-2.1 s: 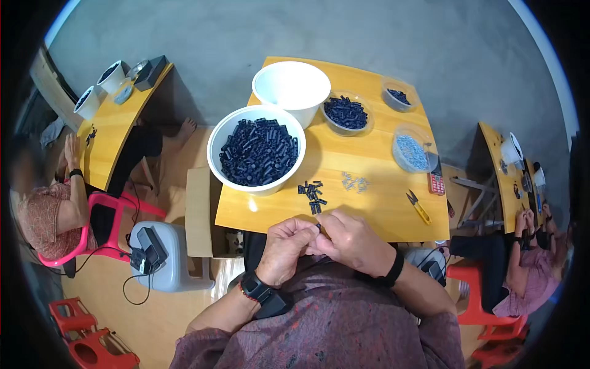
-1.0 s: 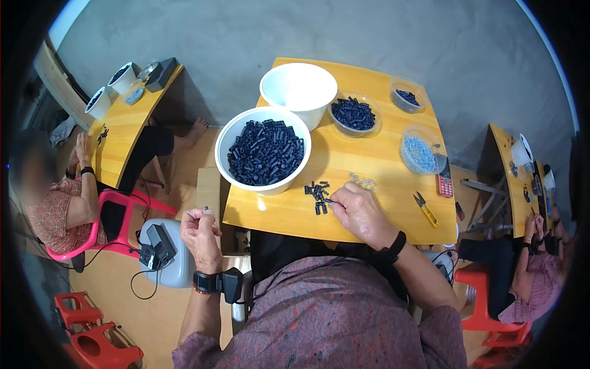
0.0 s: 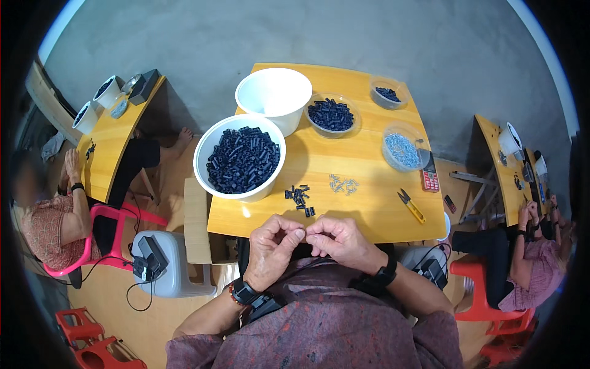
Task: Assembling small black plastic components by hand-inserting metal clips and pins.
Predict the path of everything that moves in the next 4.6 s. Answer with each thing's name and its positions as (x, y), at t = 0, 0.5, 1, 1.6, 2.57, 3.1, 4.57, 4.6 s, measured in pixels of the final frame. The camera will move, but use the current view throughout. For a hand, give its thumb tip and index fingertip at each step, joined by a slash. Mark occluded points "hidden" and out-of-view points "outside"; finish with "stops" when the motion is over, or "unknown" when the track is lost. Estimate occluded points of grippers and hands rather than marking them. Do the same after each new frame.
small black plastic housing: (305, 233) (302, 219) (305, 225) (306, 225) (306, 228) (303, 222) stops
small black plastic pin: hidden hidden hidden hidden hidden (306, 193) (308, 217) (308, 217)
left hand: (302, 234)/(301, 230) (304, 222)/(302, 217) (305, 227)/(302, 223) (306, 228)/(304, 225) (306, 229)/(301, 228) (303, 226)/(301, 220) (303, 227)/(304, 224) (303, 227)/(304, 224)
right hand: (310, 239)/(306, 238) (354, 200)/(354, 200) (311, 220)/(312, 218) (311, 221)/(309, 220) (312, 229)/(309, 228) (313, 196)/(314, 195) (312, 218)/(310, 212) (312, 218)/(310, 212)

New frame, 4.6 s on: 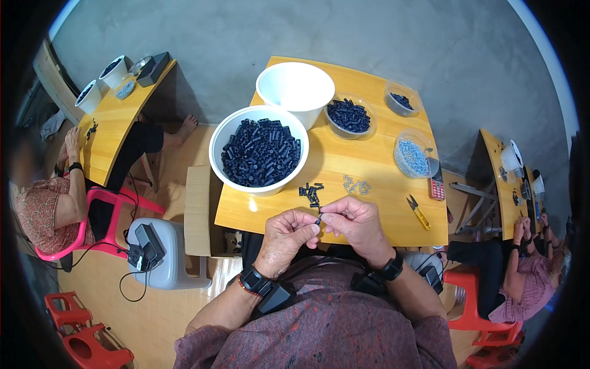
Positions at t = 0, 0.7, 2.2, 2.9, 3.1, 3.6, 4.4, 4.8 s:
small black plastic housing: hidden hidden (323, 210) (323, 210) (323, 210) (323, 210) (329, 214) (328, 229)
left hand: (315, 225)/(316, 223) (318, 226)/(316, 223) (313, 227)/(316, 225) (311, 226)/(319, 227) (314, 228)/(319, 232) (315, 232)/(317, 235) (199, 200)/(193, 202) (320, 232)/(316, 223)
right hand: (325, 217)/(323, 211) (324, 217)/(326, 215) (323, 234)/(319, 222) (322, 237)/(324, 221) (322, 240)/(323, 227) (326, 239)/(327, 225) (333, 221)/(337, 213) (330, 236)/(334, 227)

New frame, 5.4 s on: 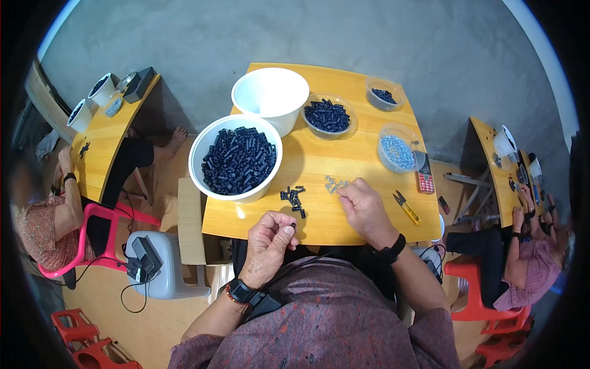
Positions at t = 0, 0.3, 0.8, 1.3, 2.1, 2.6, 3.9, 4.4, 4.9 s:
tiny metal clip: hidden hidden (334, 193) (304, 218) (299, 223) hidden hidden hidden hidden
right hand: (343, 200)/(341, 194) (339, 200)/(337, 197) (342, 201)/(341, 199) (311, 223)/(310, 220) (303, 223)/(301, 222) (308, 226)/(304, 225) (313, 199)/(314, 198) (309, 219)/(304, 216) (306, 217)/(303, 215)

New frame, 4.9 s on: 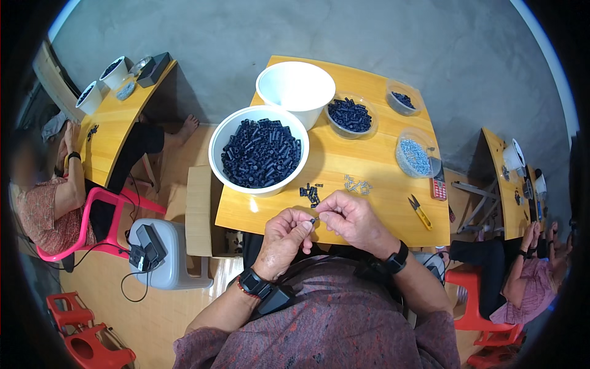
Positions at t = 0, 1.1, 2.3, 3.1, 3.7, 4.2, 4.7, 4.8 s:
small black plastic housing: hidden hidden (320, 210) (321, 210) (331, 213) (321, 233) (303, 220) (299, 218)
left hand: (309, 222)/(312, 220) (312, 226)/(313, 224) (309, 227)/(313, 232) (207, 200)/(206, 203) (200, 201)/(189, 202) (314, 237)/(315, 234) (298, 223)/(300, 221) (294, 220)/(298, 217)
right hand: (324, 216)/(321, 213) (318, 218)/(316, 218) (316, 240)/(319, 226) (329, 214)/(335, 208) (337, 217)/(338, 214) (328, 234)/(328, 230) (312, 173)/(306, 165) (304, 171)/(300, 164)

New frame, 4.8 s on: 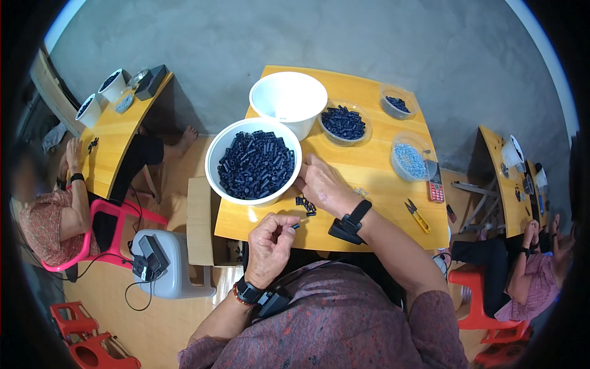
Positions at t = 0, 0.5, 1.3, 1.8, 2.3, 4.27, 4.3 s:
left hand: (291, 228)/(295, 225) (291, 228)/(294, 226) (288, 222)/(287, 219) (293, 225)/(294, 221) (297, 227)/(295, 223) stops
right hand: (300, 180)/(296, 173) (299, 177)/(297, 172) (373, 196)/(371, 192) (357, 204)/(358, 203) (354, 213)/(354, 212) (335, 208)/(335, 202) (336, 205)/(336, 200)

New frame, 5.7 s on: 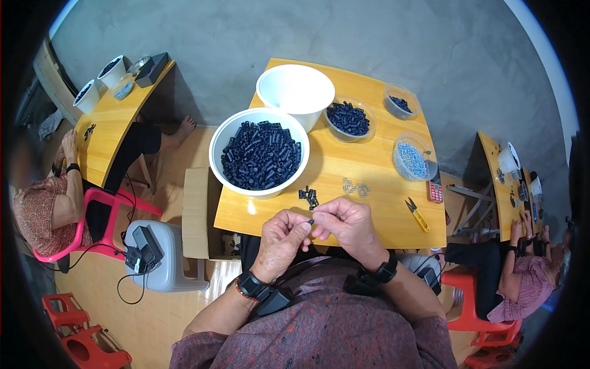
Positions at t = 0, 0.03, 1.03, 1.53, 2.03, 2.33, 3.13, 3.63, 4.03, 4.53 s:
small black plastic housing: (311, 221) (311, 221) (310, 221) (310, 223) (315, 233) (315, 232) hidden hidden hidden hidden
small black plastic housing: hidden hidden hidden (314, 208) (314, 208) (314, 208) (316, 213) (305, 237) (314, 224) (308, 217)
left hand: (308, 224)/(307, 224) (308, 224)/(307, 224) (307, 223)/(309, 224) (304, 222)/(308, 225) (313, 231)/(315, 234) (311, 230)/(314, 234) (205, 226)/(206, 230) (261, 233)/(261, 230) (309, 224)/(308, 223) (303, 216)/(304, 215)
right hand: (318, 215)/(316, 214) (318, 215)/(316, 215) (317, 219)/(311, 218) (311, 233)/(310, 220) (316, 243)/(318, 237) (313, 241)/(319, 234) (324, 215)/(324, 213) (312, 239)/(313, 235) (344, 211)/(343, 205) (350, 205)/(348, 201)

